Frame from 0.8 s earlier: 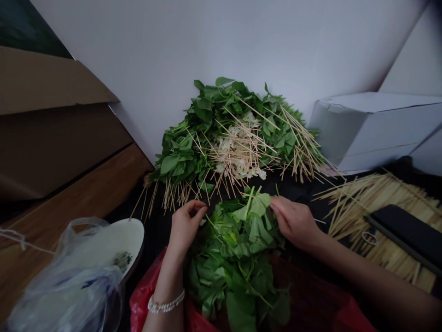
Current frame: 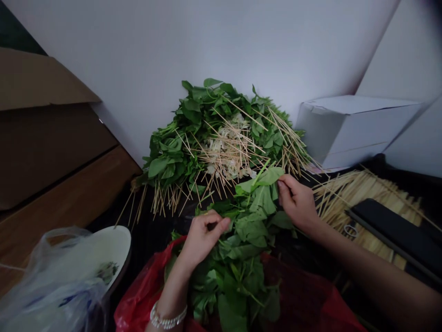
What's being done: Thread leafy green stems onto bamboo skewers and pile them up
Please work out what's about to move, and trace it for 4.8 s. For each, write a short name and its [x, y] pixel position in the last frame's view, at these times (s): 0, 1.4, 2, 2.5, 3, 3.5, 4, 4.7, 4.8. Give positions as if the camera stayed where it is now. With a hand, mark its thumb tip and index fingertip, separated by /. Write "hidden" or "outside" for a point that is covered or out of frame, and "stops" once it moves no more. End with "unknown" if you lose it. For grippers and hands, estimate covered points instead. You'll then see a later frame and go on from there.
bamboo skewer with leafy greens: [268, 182] [258, 199] [242, 216] [241, 216] [241, 216] [241, 216] [240, 217] [277, 171] [277, 171]
leafy green stem: [222, 219] [205, 219] [221, 231] [216, 229] [214, 229] [214, 229] [215, 231] [253, 174] [253, 174]
left hand: [231, 219]/[230, 230] [202, 205]/[203, 196] [218, 211]/[216, 201] [219, 213]/[215, 208] [219, 212]/[217, 208] [220, 211]/[217, 208] [221, 213]/[219, 210] [247, 246]/[251, 221] [237, 233]/[245, 226]
right hand: [279, 184]/[274, 187] [270, 204]/[270, 213] [256, 219]/[244, 216] [256, 218]/[244, 215] [256, 218]/[244, 214] [257, 217]/[244, 213] [255, 221]/[244, 215] [289, 177]/[282, 177] [288, 177]/[282, 177]

